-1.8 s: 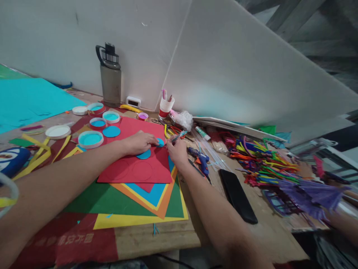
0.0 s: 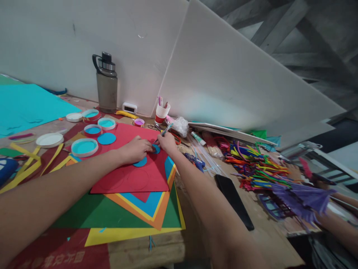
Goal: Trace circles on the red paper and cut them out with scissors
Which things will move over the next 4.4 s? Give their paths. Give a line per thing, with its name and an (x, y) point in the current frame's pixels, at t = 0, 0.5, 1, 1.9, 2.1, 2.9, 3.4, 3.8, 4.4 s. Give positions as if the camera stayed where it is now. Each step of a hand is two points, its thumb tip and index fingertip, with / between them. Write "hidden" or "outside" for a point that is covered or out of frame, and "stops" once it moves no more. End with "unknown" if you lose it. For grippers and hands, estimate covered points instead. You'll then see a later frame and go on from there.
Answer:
teal and grey pen: (165, 132) (172, 133) (166, 134) (155, 132) (159, 133) (177, 139) (179, 141) (180, 142) (173, 139)
left hand: (146, 150)/(154, 154) (145, 151)/(154, 153) (154, 155)/(152, 156) (149, 156)/(150, 156) (149, 156)/(152, 155) (149, 148)/(155, 152) (150, 148)/(158, 151) (150, 152)/(158, 153) (155, 158)/(155, 157)

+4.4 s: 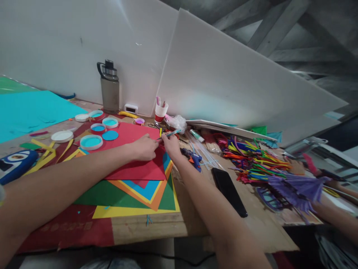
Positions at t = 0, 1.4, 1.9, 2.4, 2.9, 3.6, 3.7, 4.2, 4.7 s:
teal and grey pen: (171, 134) (152, 133) (152, 132) (154, 129) (155, 128) (154, 130) (154, 130) (169, 131) (179, 138)
left hand: (154, 152)/(154, 151) (174, 168)/(165, 153) (173, 166)/(163, 156) (174, 165)/(161, 156) (172, 165)/(162, 156) (172, 165)/(164, 157) (172, 166)/(163, 157) (163, 158)/(161, 156) (151, 143)/(156, 146)
right hand: (162, 134)/(161, 139) (148, 138)/(151, 143) (149, 136)/(150, 142) (151, 135)/(151, 139) (151, 134)/(151, 138) (149, 135)/(151, 141) (149, 136)/(151, 141) (160, 131)/(159, 137) (168, 137)/(165, 139)

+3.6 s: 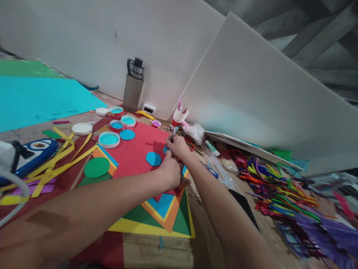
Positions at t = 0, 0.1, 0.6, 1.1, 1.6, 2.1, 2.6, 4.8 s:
teal and grey pen: (172, 135) (172, 135) (189, 139) (199, 149) (201, 153) (187, 151) (176, 150) hidden
small blue paper circle: (166, 150) (166, 150) (170, 150) (171, 152) (170, 152) (168, 152) (166, 151) (172, 134)
left hand: (188, 178)/(179, 165) (188, 178)/(178, 165) (179, 167)/(176, 164) (168, 148)/(171, 152) (166, 148)/(171, 150) (166, 147)/(168, 151) (166, 150)/(166, 153) (173, 137)/(171, 131)
right hand: (167, 139)/(168, 145) (166, 140)/(167, 146) (179, 137)/(177, 143) (188, 145)/(182, 147) (192, 147)/(187, 147) (178, 148)/(175, 151) (170, 149)/(168, 151) unknown

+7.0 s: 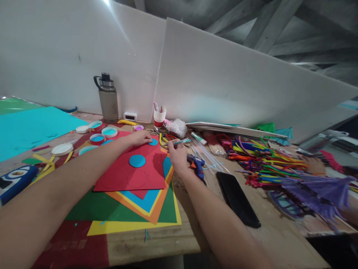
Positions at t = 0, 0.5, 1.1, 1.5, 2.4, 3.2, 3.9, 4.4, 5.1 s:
right hand: (170, 141)/(168, 145) (169, 141)/(167, 146) (168, 142)/(166, 146) (167, 141)/(166, 146) (167, 142)/(165, 147) (165, 142)/(163, 150) (164, 143)/(163, 150) (165, 144)/(163, 150) (166, 143)/(164, 143)

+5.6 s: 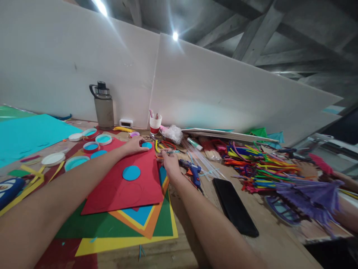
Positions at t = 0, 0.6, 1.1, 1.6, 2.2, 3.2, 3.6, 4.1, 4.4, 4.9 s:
small blue paper circle: (147, 146) (147, 149) (148, 153) (148, 169) stops
larger blue paper circle: (131, 173) (131, 173) (131, 173) (131, 173) (132, 177) (148, 149) stops
left hand: (149, 149)/(147, 144) (149, 152)/(149, 145) (149, 155)/(148, 148) (135, 140)/(134, 140) (133, 184)/(138, 171) (148, 152)/(151, 145) (148, 144)/(148, 142) (147, 150)/(146, 149) stops

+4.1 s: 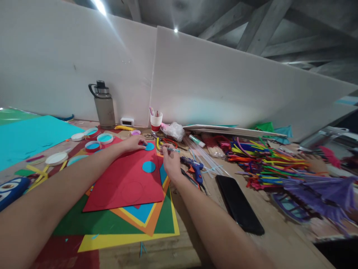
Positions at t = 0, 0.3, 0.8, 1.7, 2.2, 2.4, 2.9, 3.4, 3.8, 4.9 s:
teal and grey pen: (172, 150) (172, 150) (171, 150) (171, 151) (171, 151) (170, 151) (171, 151) (163, 138) (158, 138) (161, 139)
right hand: (164, 146)/(162, 147) (163, 147)/(161, 147) (164, 147)/(161, 147) (163, 148)/(160, 148) (162, 148)/(160, 148) (162, 148)/(159, 149) (162, 147)/(160, 148) (154, 138)/(154, 141) (152, 137)/(152, 141) (155, 140)/(154, 143)

